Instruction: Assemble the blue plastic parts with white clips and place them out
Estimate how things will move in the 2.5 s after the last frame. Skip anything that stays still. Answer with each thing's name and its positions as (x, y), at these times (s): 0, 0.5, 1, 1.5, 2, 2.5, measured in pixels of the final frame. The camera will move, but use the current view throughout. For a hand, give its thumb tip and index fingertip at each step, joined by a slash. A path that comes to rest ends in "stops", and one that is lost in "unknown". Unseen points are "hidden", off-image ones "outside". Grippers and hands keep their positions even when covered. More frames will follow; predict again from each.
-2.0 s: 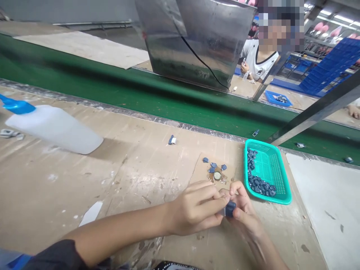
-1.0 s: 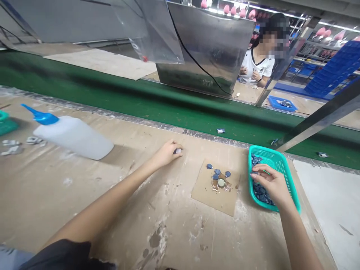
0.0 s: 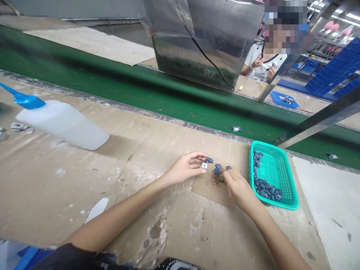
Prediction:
blue plastic part with white clip: (236, 129) (236, 129) (236, 129) (262, 134) (260, 157) (250, 177)
blue plastic part with white clip: (205, 164) (215, 178) (246, 198) (325, 173) (302, 179) (299, 180)
small blue plastic cap: (222, 176) (226, 179) (246, 200) hidden hidden hidden
left hand: (206, 172)/(208, 159) (216, 184)/(222, 173) (235, 205)/(250, 197) (272, 133)/(271, 132) (268, 163)/(270, 148) (255, 202)/(262, 169)
right hand: (229, 179)/(224, 182) (228, 182)/(241, 180) (253, 207)/(239, 185) (326, 179)/(326, 171) (300, 183)/(302, 178) (300, 182)/(302, 178)

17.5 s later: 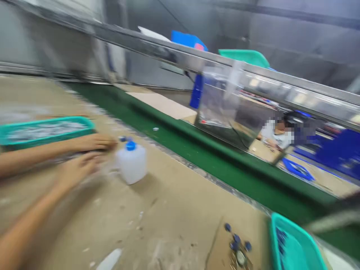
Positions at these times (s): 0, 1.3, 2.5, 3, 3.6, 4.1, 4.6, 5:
blue plastic part with white clip: (156, 129) (156, 129) hidden (198, 168) (229, 225) (234, 240) (240, 253) (240, 257)
small blue plastic cap: hidden hidden hidden (286, 235) (248, 260) (247, 259) (256, 259) (250, 259)

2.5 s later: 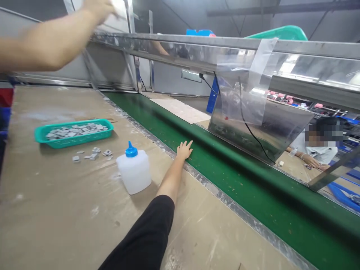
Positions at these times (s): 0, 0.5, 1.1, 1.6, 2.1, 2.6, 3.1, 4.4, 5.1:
white glue bottle with blue nozzle: (134, 171) (134, 171) (134, 171) (134, 171) (134, 171) (134, 171) (134, 171) (157, 189) outside
blue plastic part with white clip: hidden (210, 179) outside outside outside outside hidden hidden hidden
left hand: (191, 149)/(192, 142) (216, 185)/(218, 181) outside outside outside outside unknown

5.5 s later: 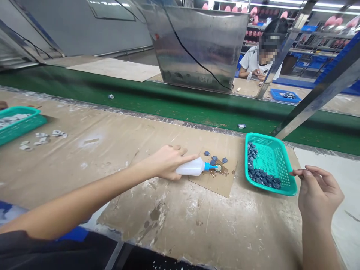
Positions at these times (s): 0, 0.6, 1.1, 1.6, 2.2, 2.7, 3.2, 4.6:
white glue bottle with blue nozzle: (190, 167) (192, 166) (190, 166) (165, 143) (113, 120) stops
small blue plastic cap: hidden hidden hidden hidden (229, 172) (239, 164) (223, 163) (219, 158)
left hand: (179, 173)/(197, 157) (179, 173)/(198, 157) (178, 173)/(197, 157) (167, 151)/(164, 129) (125, 124)/(99, 116) (152, 138)/(144, 117) (195, 185)/(200, 148) (190, 133)/(189, 122)
right hand: (303, 170)/(307, 168) (304, 171)/(309, 168) (288, 170)/(288, 166) (261, 174)/(254, 172) (238, 180)/(228, 172) (242, 167)/(240, 165) (226, 165)/(224, 163) (222, 160)/(220, 157)

